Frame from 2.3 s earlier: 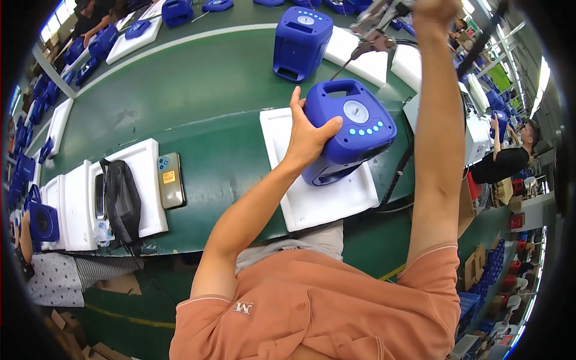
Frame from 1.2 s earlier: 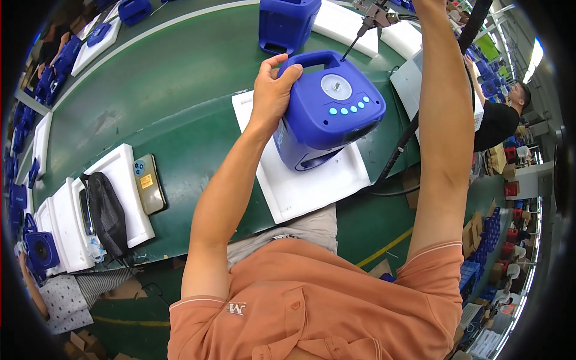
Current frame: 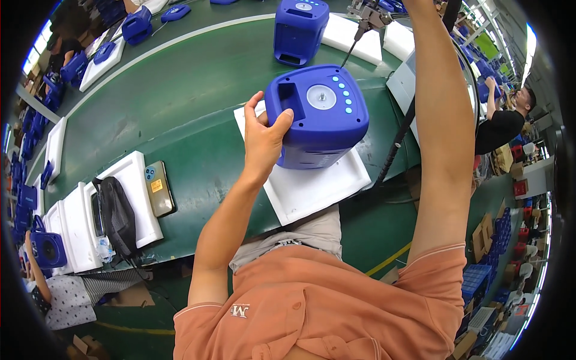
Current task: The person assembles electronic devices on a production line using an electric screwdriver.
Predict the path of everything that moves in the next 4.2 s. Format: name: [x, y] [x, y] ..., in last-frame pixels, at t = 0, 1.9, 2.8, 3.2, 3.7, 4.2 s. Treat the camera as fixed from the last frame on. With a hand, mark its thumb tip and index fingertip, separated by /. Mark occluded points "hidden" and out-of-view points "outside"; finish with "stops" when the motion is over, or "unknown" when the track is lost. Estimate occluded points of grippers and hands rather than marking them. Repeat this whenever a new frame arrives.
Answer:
blue portable speaker: [315, 115] [322, 111] [317, 102] [314, 99] [306, 96] [310, 95]
hanging electric screwdriver: [371, 14] hidden [390, 34] [393, 37] stops
left hand: [289, 110]/[260, 94] [321, 146]/[306, 116] unknown

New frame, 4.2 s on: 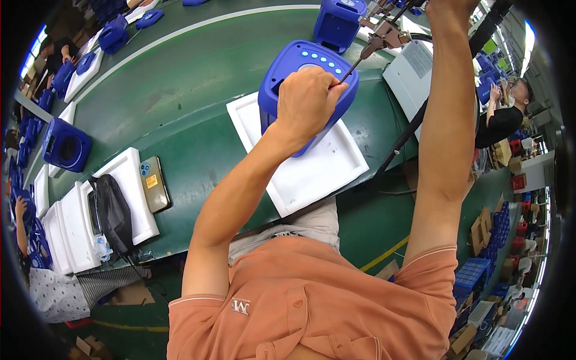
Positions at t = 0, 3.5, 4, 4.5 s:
blue portable speaker: [304, 85] [208, 35] [233, 31] [233, 31]
blue portable speaker: [66, 144] [66, 144] [73, 119] [74, 129]
left hand: [344, 87]/[333, 83] [204, 49]/[201, 32] [88, 115]/[67, 114] [84, 133]/[78, 126]

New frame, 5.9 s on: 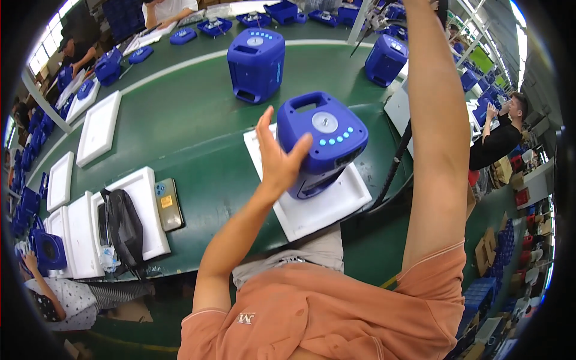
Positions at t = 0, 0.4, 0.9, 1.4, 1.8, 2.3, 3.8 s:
hanging electric screwdriver: [373, 20] [358, 33] [333, 44] [320, 62] [334, 65] [364, 48] [366, 50]
left hand: [312, 141]/[270, 108] [310, 130]/[276, 106] [313, 132]/[277, 108] [318, 134]/[279, 109] [312, 125]/[276, 107] [301, 105]/[296, 98] [302, 139]/[282, 114]

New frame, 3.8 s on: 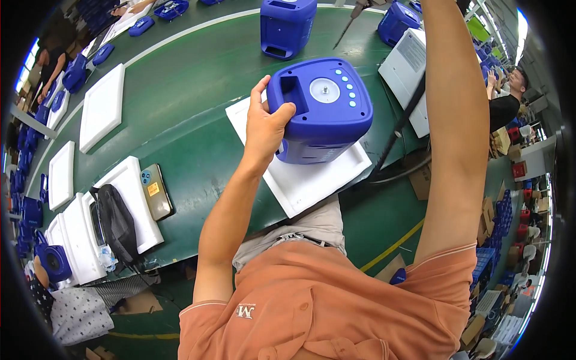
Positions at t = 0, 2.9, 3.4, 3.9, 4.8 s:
blue portable speaker: [320, 110] [314, 94] [314, 94] [318, 89] [258, 159]
hanging electric screwdriver: [363, 5] hidden hidden [383, 42] hidden
left hand: [292, 105]/[269, 79] [329, 143]/[315, 125] [328, 144]/[316, 127] [334, 139]/[322, 117] [261, 217]/[252, 199]

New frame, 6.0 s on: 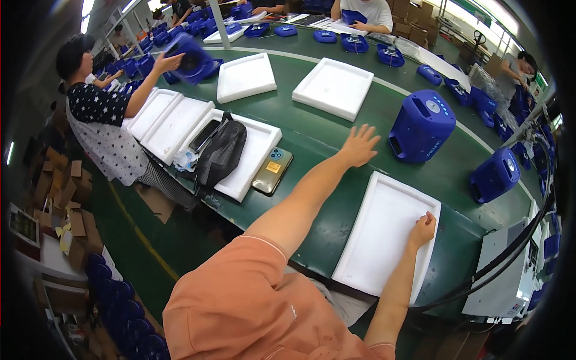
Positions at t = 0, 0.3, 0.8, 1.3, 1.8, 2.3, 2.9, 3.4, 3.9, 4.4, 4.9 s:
blue portable speaker: [189, 58] [189, 58] [189, 58] [189, 58] [236, 64] [252, 71] [432, 203] [431, 214] [432, 209] [433, 215] [434, 213]
hanging electric screwdriver: hidden hidden hidden hidden hidden hidden hidden hidden [523, 133] [496, 145] [481, 145]
left hand: [374, 152]/[375, 133] [350, 159]/[345, 150] [350, 161]/[346, 153] [331, 122]/[320, 112] [227, 48]/[229, 61] [240, 71]/[243, 70] [441, 213]/[430, 217] [407, 218]/[407, 178] [421, 229]/[415, 180] [431, 201]/[420, 161] [433, 203]/[420, 163]
right hand: [426, 214]/[426, 211] [424, 214]/[424, 211] [422, 214]/[422, 211] [354, 174]/[360, 161] [302, 178]/[315, 162] [304, 167]/[320, 155] [461, 227]/[452, 207] unknown

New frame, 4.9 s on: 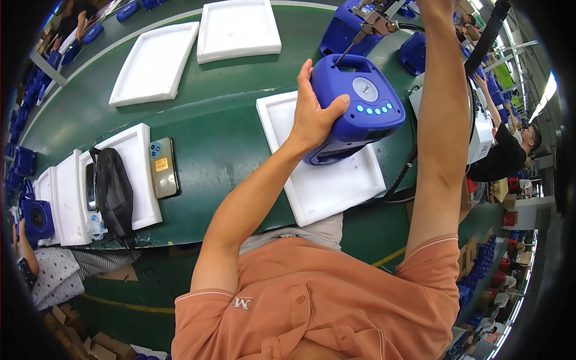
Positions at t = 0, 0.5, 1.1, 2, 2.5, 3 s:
blue portable speaker: [354, 108] [353, 103] [347, 111] [353, 109] [353, 114] [353, 121]
hanging electric screwdriver: [378, 18] [391, 28] [403, 38] hidden hidden [424, 39]
left hand: [347, 98]/[307, 63] [353, 101]/[307, 63] [333, 64]/[318, 53] [334, 66]/[321, 57] [334, 80]/[329, 69] [334, 107]/[318, 89]

